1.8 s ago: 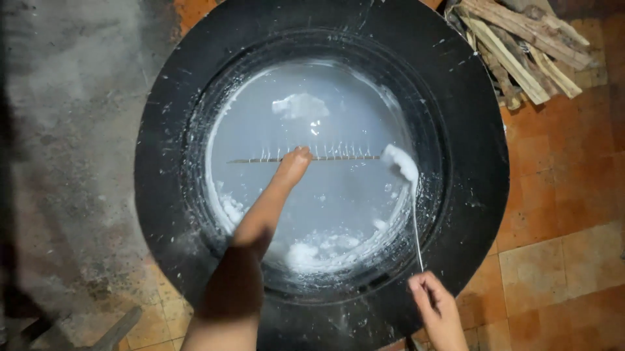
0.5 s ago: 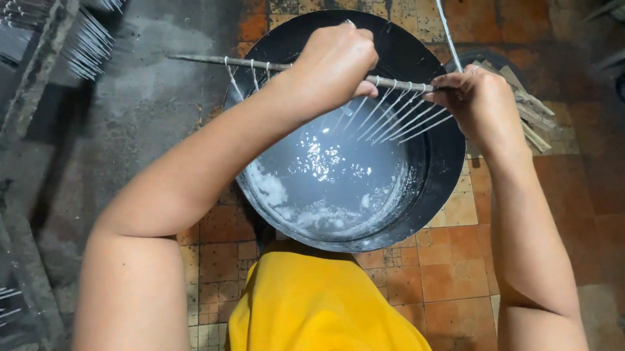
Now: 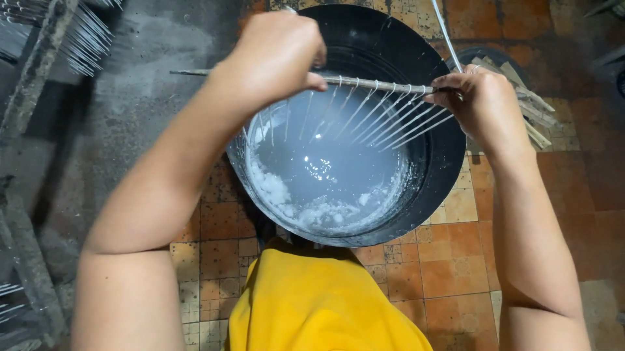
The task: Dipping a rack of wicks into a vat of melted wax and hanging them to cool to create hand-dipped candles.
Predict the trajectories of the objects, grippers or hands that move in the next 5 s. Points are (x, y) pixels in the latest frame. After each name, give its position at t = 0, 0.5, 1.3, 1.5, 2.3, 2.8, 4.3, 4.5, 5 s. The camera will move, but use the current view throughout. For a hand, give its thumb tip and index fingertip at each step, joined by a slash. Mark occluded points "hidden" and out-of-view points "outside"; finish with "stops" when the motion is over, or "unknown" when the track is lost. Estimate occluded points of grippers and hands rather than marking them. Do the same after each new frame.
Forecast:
wooden rod with hanging wicks: (317, 80) (323, 89) (334, 105) (339, 109) (341, 75) (350, 14) (332, 126) (331, 140) (328, 142)
wax-coated metal ladle: (443, 29) (442, 40) (441, 51) (433, 56) (463, 181) (328, 104) (397, 177) (404, 192) (412, 174)
left hand: (326, 95)/(319, 62) (350, 97)/(349, 74) (316, 108)/(315, 90) (367, 121)/(361, 111) (345, 79)/(340, 75) (359, 20)/(349, 15) (331, 128)/(331, 128) (329, 142)/(330, 140) (322, 145)/(323, 145)
right hand: (431, 98)/(433, 85) (433, 108)/(435, 93) (435, 123)/(436, 112) (425, 127)/(431, 114) (503, 251)/(495, 226) (340, 131)/(332, 119) (414, 211)/(402, 196) (407, 238)/(404, 232) (412, 219)/(404, 222)

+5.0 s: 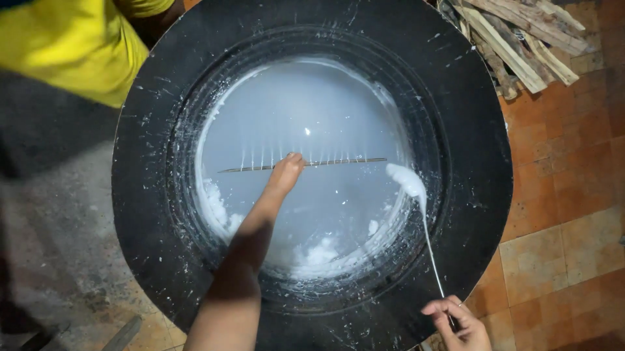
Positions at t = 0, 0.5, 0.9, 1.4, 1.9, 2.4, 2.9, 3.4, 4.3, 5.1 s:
wooden rod with hanging wicks: (304, 164) (302, 149) (308, 159) (323, 304) outside outside (330, 198) (301, 142) (302, 164) (351, 253)
wax-coated metal ladle: (427, 232) (455, 231) (575, 287) hidden outside outside outside (481, 203) (470, 225) outside
left hand: (297, 168)/(298, 170) (301, 152)/(295, 155) (312, 166)/(304, 163) (347, 309)/(337, 305) outside outside (315, 208)/(308, 200) (295, 142)/(294, 137) (281, 171)/(290, 169) (340, 256)/(329, 263)
right hand: (434, 311)/(424, 314) (440, 330)/(443, 339) outside outside outside/(525, 341) outside/(525, 342) outside (435, 322)/(448, 291) (416, 306)/(430, 320) outside

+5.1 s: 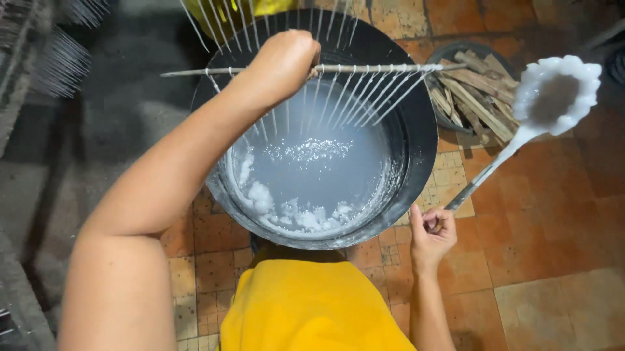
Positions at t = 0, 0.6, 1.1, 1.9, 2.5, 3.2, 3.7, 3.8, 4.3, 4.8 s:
wooden rod with hanging wicks: (314, 69) (319, 112) (314, 141) (306, 146) (306, 150) (307, 155) (305, 160) (306, 163) (318, 167) (327, 174)
wax-coated metal ladle: (508, 154) (567, 122) (535, 145) (500, 124) (466, 117) (450, 117) (447, 116) (444, 111) (433, 117) (428, 121)
left hand: (310, 73)/(304, 72) (313, 121)/(306, 117) (306, 147)/(301, 144) (286, 148)/(292, 149) (287, 153)/(280, 156) (282, 157)/(279, 158) (284, 159)/(279, 160) (287, 163)/(282, 165) (284, 161)/(285, 137) (187, 90)/(181, 73)
right hand: (417, 207)/(427, 223) (459, 154)/(473, 145) (476, 156)/(478, 145) (425, 150)/(441, 140) (422, 145)/(430, 138) (418, 148)/(426, 146) (424, 144)/(427, 138) (443, 148)/(421, 135) (436, 147)/(411, 146) (435, 149)/(410, 147)

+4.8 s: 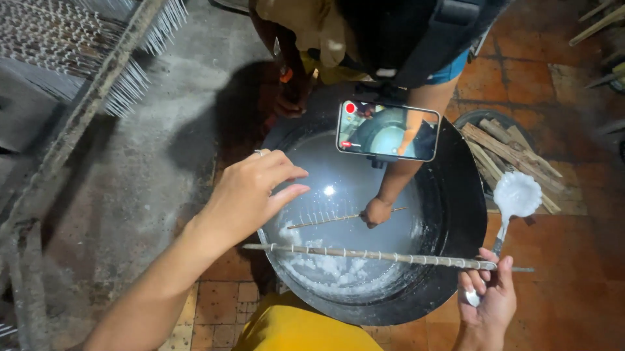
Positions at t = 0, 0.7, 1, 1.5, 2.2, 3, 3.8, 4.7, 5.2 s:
wooden rod with hanging wicks: (388, 256) (386, 256) (395, 259) (400, 258) (392, 248) (398, 251) (393, 249) (394, 274) (388, 264)
wax-coated metal ladle: (503, 230) (499, 235) (507, 234) (513, 229) (513, 219) (516, 226) (552, 245) (541, 256) (519, 258)
left hand: (307, 193)/(303, 175) (296, 172)/(286, 167) (317, 174)/(307, 173) (329, 143)/(340, 109) outside (362, 90)/(401, 60) (393, 264)/(383, 252) (395, 286)/(386, 277) (390, 271)/(383, 267)
right hand: (508, 259)/(482, 252) (509, 264)/(484, 256) (513, 264)/(489, 257) (518, 257)/(494, 251) (517, 248)/(491, 243) (519, 252)/(494, 247) (572, 288)/(512, 246) (510, 280)/(502, 263) (495, 259)/(485, 254)

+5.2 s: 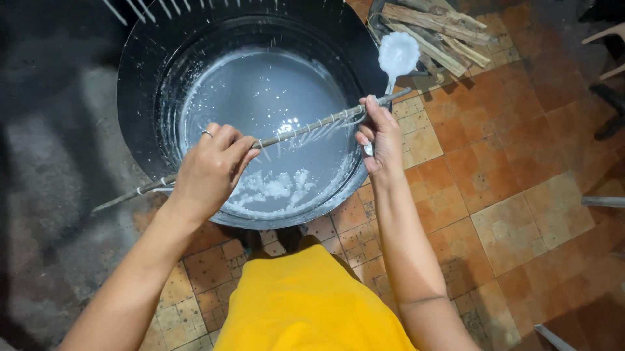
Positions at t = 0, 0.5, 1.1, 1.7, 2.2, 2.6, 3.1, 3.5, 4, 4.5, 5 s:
wooden rod with hanging wicks: (259, 145) (236, 132) (229, 127) (239, 128) (240, 138) (232, 138) (230, 139) (226, 140) (227, 132) (215, 118) (207, 107)
wax-coated metal ladle: (390, 88) (392, 95) (380, 59) (391, 59) (388, 87) (433, 84) (410, 61) (387, 60) (432, 59) (368, 37) (336, 42)
left hand: (254, 149)/(248, 148) (233, 138)/(225, 137) (222, 132)/(217, 132) (225, 136)/(220, 138) (234, 149)/(224, 142) (225, 141)/(220, 143) (224, 143)/(222, 141) (220, 145)/(217, 143) (229, 139)/(218, 132) (228, 123)/(219, 111) (216, 112)/(211, 102)
right hand: (368, 99)/(362, 99) (358, 121)/(366, 120) (358, 92)/(356, 80) (365, 87)/(359, 88) (370, 84)/(368, 90) (388, 108)/(385, 105) (329, 110)/(342, 90) (324, 112)/(323, 100) (351, 100)/(355, 89) (340, 112)/(339, 83) (329, 113)/(332, 103)

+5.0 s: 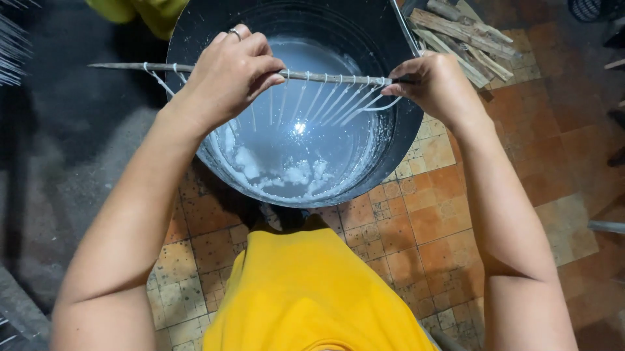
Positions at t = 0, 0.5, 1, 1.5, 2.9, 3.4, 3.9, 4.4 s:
wooden rod with hanging wicks: (273, 73) (287, 79) (274, 72) (277, 72) (291, 90) (299, 104) (298, 110) (301, 114)
wax-coated metal ladle: (403, 24) (400, 40) (395, 56) (399, 62) (398, 62) (392, 58) stops
left hand: (284, 78)/(279, 68) (298, 90)/(299, 51) (367, 155)/(369, 143) (361, 142)/(362, 116) (334, 168)/(325, 167) (305, 111)/(306, 97) (323, 117)/(322, 99) (314, 109)/(312, 92)
right hand: (385, 92)/(388, 83) (385, 98)/(388, 88) (371, 107)/(380, 99) (373, 106)/(381, 97) (380, 111)/(388, 103) (384, 117)/(390, 109) (384, 118)/(387, 111) (387, 121)/(392, 110)

